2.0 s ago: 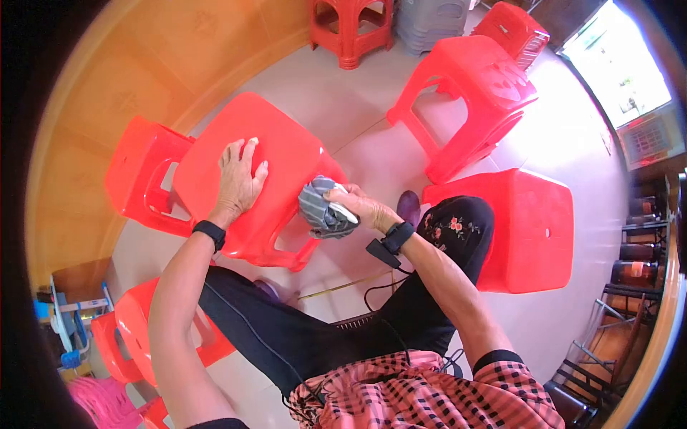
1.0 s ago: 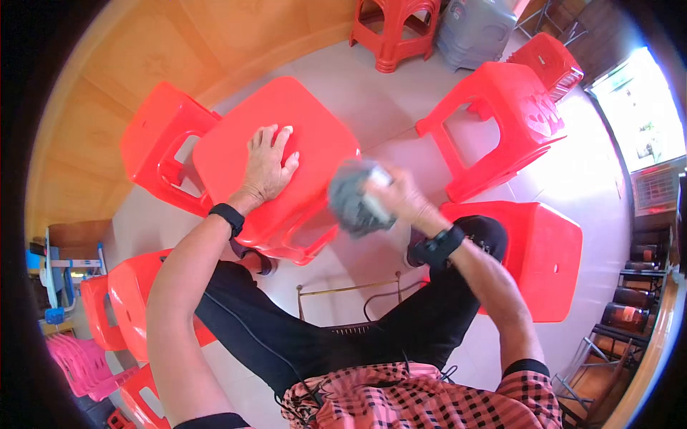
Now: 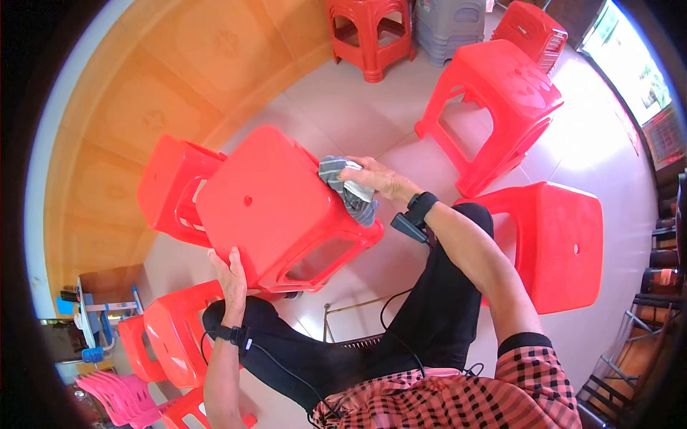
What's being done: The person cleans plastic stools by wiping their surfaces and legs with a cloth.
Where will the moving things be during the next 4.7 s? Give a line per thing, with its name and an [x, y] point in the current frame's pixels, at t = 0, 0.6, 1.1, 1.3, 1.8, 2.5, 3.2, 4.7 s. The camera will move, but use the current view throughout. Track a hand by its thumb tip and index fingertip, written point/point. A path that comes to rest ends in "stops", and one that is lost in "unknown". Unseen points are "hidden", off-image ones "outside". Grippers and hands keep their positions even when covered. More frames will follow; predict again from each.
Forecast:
grey striped cloth: [348, 188] [353, 249] [352, 152] [343, 137] [342, 205] [346, 185] [364, 240] [345, 147]
red plastic stool: [279, 210] [282, 193] [284, 195] [280, 192] [286, 195] [285, 196] [292, 195] [301, 197]
left hand: [233, 247]/[210, 246] [225, 208]/[209, 194] [276, 206]/[256, 184] [273, 206]/[256, 184] [273, 204]/[256, 183] [273, 203]/[256, 183] [271, 202]/[257, 182] [337, 154]/[349, 155]
right hand: [341, 174]/[336, 163] [340, 227]/[337, 233] [359, 124]/[354, 130] [334, 135]/[347, 132] [341, 214]/[352, 191] [344, 174]/[350, 165] [363, 244]/[364, 223] [344, 166]/[354, 132]

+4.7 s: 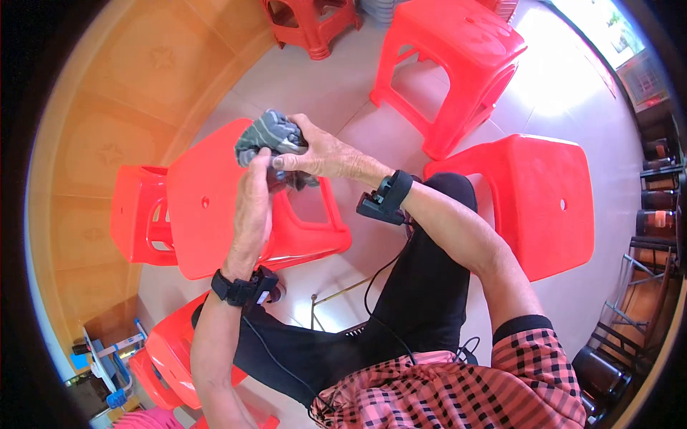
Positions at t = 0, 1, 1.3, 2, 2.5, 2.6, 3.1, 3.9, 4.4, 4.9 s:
grey striped cloth: [274, 142] [264, 121] [286, 119] [321, 152] [334, 201] [342, 212] [333, 156] [354, 233] [339, 235] [295, 180]
red plastic stool: [238, 206] [232, 195] [235, 186] [236, 182] [234, 188] [234, 188] [238, 184] [226, 191] [210, 212] [218, 215]
left hand: [264, 151]/[281, 148] [247, 235]/[231, 202] [245, 239]/[229, 201] [249, 234]/[231, 202] [243, 234]/[229, 200] [243, 232]/[230, 199] [246, 239]/[233, 204] [244, 230]/[231, 197] [242, 224]/[225, 198] [245, 223]/[227, 199]
right hand: [274, 163]/[284, 121] [257, 127]/[276, 103] [278, 121]/[298, 106] [316, 155]/[333, 147] [332, 211]/[344, 195] [339, 222]/[352, 209] [329, 155]/[343, 151] [346, 230]/[359, 229] [326, 221]/[334, 228] [287, 163]/[287, 171]

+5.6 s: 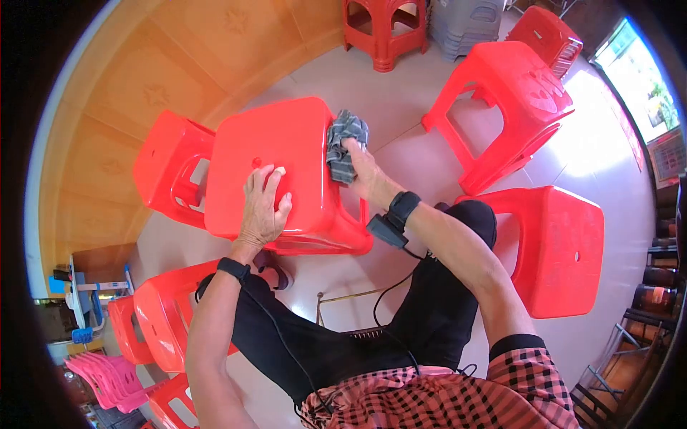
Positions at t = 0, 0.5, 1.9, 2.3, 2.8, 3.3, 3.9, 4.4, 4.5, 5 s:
grey striped cloth: [345, 142] [351, 191] [348, 178] [342, 198] [349, 199] [300, 155] [368, 225] [310, 158] [301, 148] [323, 163]
red plastic stool: [279, 176] [288, 183] [278, 205] [276, 215] [272, 215] [279, 210] [276, 212] [277, 203] [279, 200] [279, 190]
left hand: [286, 195]/[281, 168] [261, 204]/[262, 177] [257, 261]/[251, 231] [279, 213]/[269, 182] [281, 214]/[270, 181] [280, 216]/[269, 182] [279, 214]/[269, 181] [279, 218]/[270, 183] [279, 219]/[270, 184] [277, 223]/[266, 189]
right hand: [341, 138]/[339, 140] [349, 188]/[341, 188] [352, 184]/[347, 170] [343, 204]/[341, 183] [344, 196]/[354, 199] [305, 156]/[305, 141] [368, 228]/[376, 218] [309, 161]/[309, 153] [295, 149]/[295, 141] [319, 166]/[331, 157]

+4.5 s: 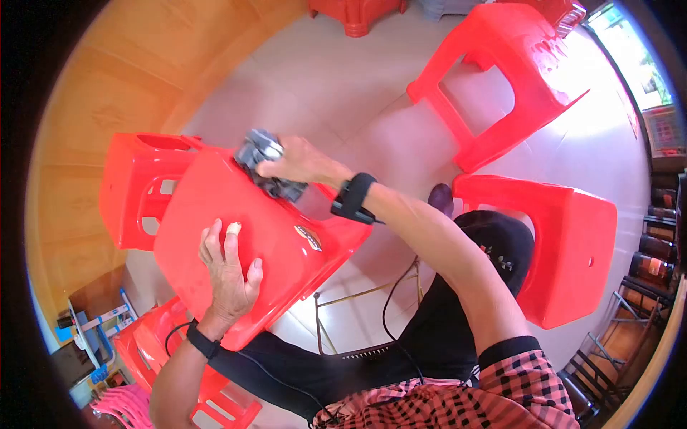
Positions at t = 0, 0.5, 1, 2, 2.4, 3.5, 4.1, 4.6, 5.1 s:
grey striped cloth: [264, 162] [298, 157] [380, 225] [350, 194] [369, 220] [345, 234] [370, 220] [370, 235] [351, 261]
red plastic stool: [250, 238] [248, 221] [252, 227] [267, 225] [261, 230] [248, 269] [256, 239] [250, 240] [229, 264]
right hand: [256, 168]/[256, 152] [294, 162]/[306, 148] [373, 221]/[383, 216] [354, 203]/[356, 189] [363, 219]/[372, 220] [347, 251]/[355, 237] [370, 228]/[385, 222] [360, 235]/[369, 238] [349, 248]/[350, 247]

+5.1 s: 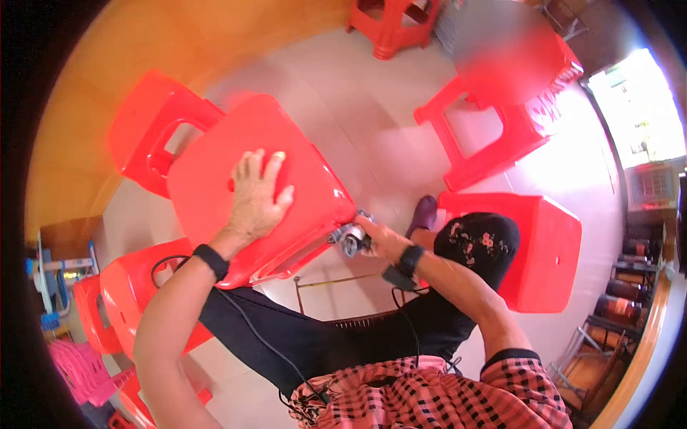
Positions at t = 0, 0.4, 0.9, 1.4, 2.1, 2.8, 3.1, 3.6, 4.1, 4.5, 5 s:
grey striped cloth: [352, 236] [338, 256] [270, 163] [277, 163] [242, 196] [237, 110] [184, 137] [205, 275] [259, 104] [164, 177] [232, 272]
red plastic stool: [261, 191] [246, 196] [230, 199] [231, 219] [248, 199] [257, 199] [252, 195] [249, 187] [258, 188] [256, 188] [260, 180]
left hand: [284, 184]/[277, 150] [291, 187]/[279, 152] [294, 189]/[286, 154] [219, 230]/[196, 207] [197, 242]/[199, 230] [193, 235]/[198, 225] [195, 236]/[199, 223] [195, 240]/[203, 232] [206, 235]/[209, 224] [207, 231]/[211, 221] [209, 229]/[214, 219]
right hand: [354, 223]/[352, 224] [353, 238]/[347, 248] [284, 180]/[287, 122] [289, 177]/[287, 127] [255, 224]/[253, 184] [246, 123]/[251, 85] [188, 153]/[187, 118] [236, 287]/[205, 258] [250, 101]/[265, 70] [165, 185]/[160, 159] [264, 276]/[231, 252]

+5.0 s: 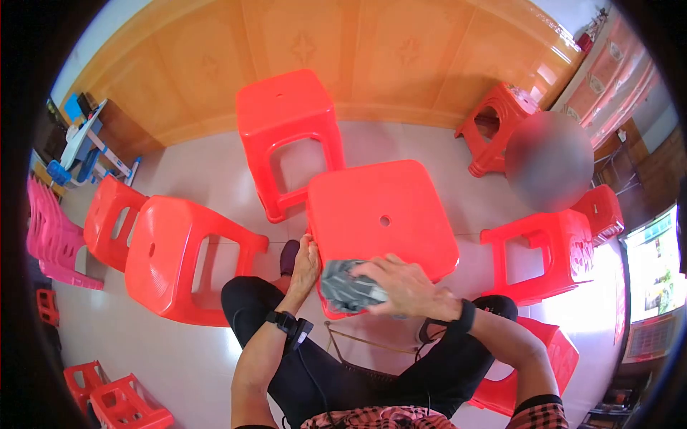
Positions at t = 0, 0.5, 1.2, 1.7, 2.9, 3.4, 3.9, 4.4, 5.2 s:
grey striped cloth: [348, 286] [411, 233] [353, 236] [354, 234] [301, 177] [314, 282] [306, 260] [299, 193] [299, 209]
left hand: [312, 241]/[317, 235] [314, 239]/[320, 234] [355, 251]/[342, 220] [354, 246]/[335, 211] [301, 175]/[299, 168] [316, 280]/[309, 271] [312, 255]/[314, 256] [298, 203]/[291, 189] [302, 195]/[305, 184]
right hand: [372, 302]/[361, 271] [410, 245]/[427, 220] [365, 232]/[370, 211] [376, 233]/[370, 219] [413, 234]/[411, 228] [412, 235]/[411, 228] [413, 234]/[412, 229] [413, 236]/[411, 227] [414, 230]/[416, 226]

